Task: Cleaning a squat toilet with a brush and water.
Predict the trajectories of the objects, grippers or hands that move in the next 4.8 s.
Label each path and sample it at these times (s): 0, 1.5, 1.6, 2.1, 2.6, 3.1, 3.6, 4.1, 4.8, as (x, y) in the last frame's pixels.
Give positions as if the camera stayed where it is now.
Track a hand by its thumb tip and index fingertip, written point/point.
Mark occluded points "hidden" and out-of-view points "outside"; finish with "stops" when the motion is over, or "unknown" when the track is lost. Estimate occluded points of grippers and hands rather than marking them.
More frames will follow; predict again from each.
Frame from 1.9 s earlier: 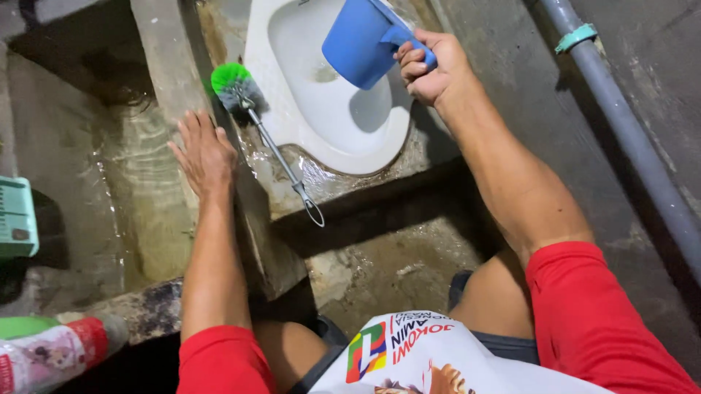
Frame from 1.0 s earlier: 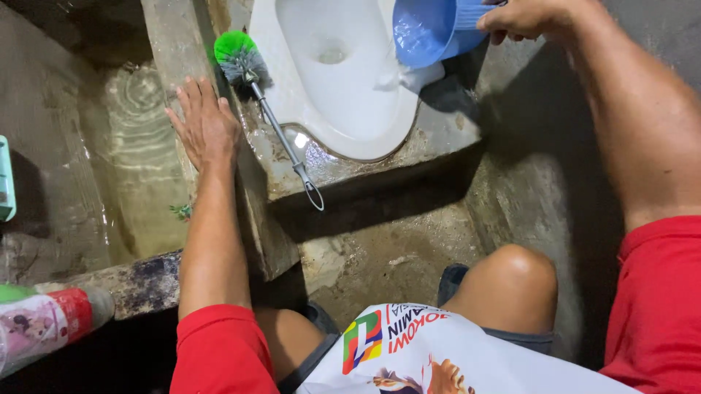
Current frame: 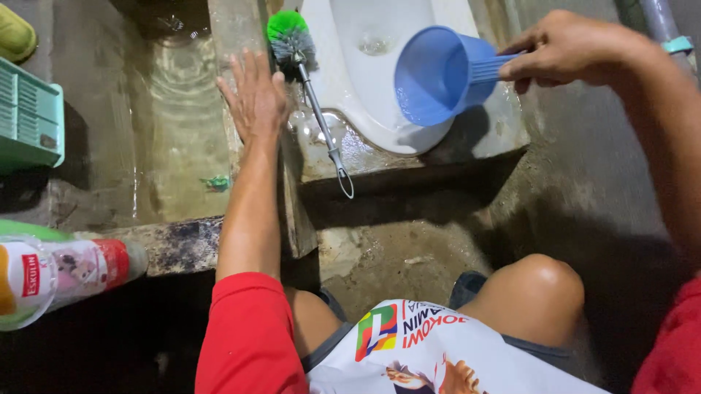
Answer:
blue plastic water dipper: (447, 74) (511, 50) (504, 52) (502, 15) outside outside (102, 24) (143, 104) (143, 104)
toilet brush with green and grey bristles: (310, 93) (310, 93) (310, 93) (310, 93) (310, 93) (310, 93) (310, 93) (309, 91) (311, 67)
left hand: (278, 75)/(258, 52) (277, 79)/(260, 50) (277, 80)/(261, 51) (277, 79)/(261, 49) (279, 79)/(262, 50) (256, 101)/(235, 76) (145, 143)/(129, 135) (277, 117)/(251, 92) (277, 98)/(258, 74)
right hand: (505, 74)/(509, 64) (558, 65)/(566, 32) (555, 60)/(560, 39) (520, 52)/(525, 26) (505, 28)/(513, 1) (392, 40)/(386, 32) (181, 37)/(170, 46) (335, 153)/(347, 138) (344, 144)/(346, 107)

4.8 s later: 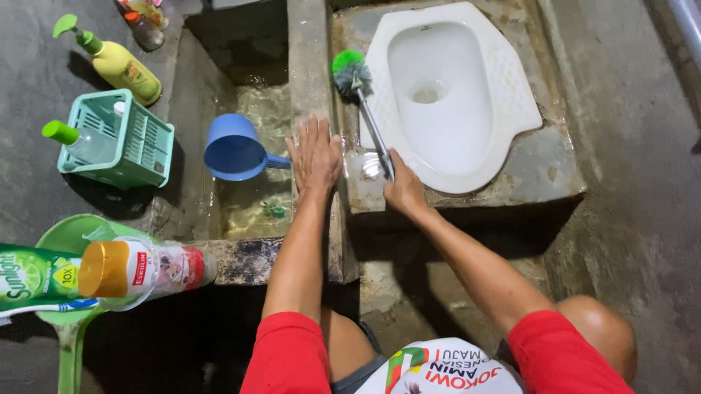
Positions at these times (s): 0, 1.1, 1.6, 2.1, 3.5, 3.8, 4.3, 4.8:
toilet brush with green and grey bristles: (367, 113) (366, 135) (363, 112) (364, 119) (370, 157) (361, 116) (371, 162) (365, 126)
right hand: (391, 181)/(396, 147) (391, 201)/(398, 174) (384, 169)/(384, 141) (386, 177)/(384, 151) (402, 223)/(400, 191) (382, 174)/(381, 144) (403, 231)/(401, 198) (389, 189)/(386, 159)

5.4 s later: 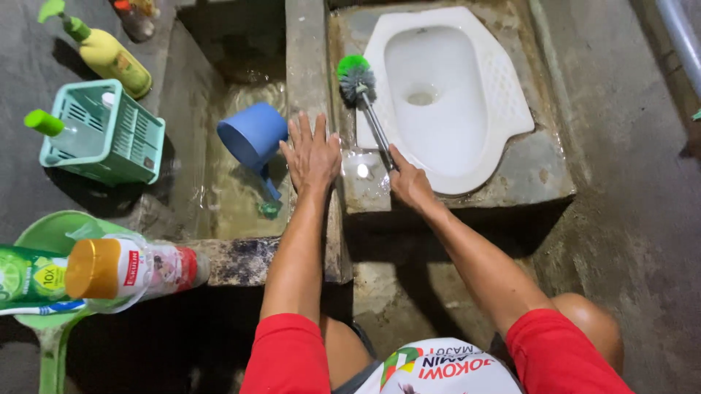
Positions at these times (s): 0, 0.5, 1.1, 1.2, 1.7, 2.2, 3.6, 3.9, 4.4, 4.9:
toilet brush with green and grey bristles: (369, 114) (381, 133) (385, 152) (383, 143) (385, 128) (382, 107) (393, 129) (386, 106) (404, 133) (420, 132)
left hand: (334, 138)/(319, 115) (336, 139)/(319, 114) (337, 138)/(320, 114) (336, 138)/(319, 113) (337, 138)/(320, 113) (336, 138)/(319, 113) (338, 141)/(318, 115) (337, 140)/(317, 114) (343, 155)/(319, 119) (341, 149)/(313, 117)
right hand: (396, 171)/(395, 145) (407, 195)/(408, 168) (414, 222)/(415, 190) (412, 212)/(413, 182) (410, 196)/(411, 165) (405, 172)/(406, 145) (414, 195)/(416, 166) (409, 170)/(411, 144) (426, 200)/(428, 174) (442, 201)/(442, 174)

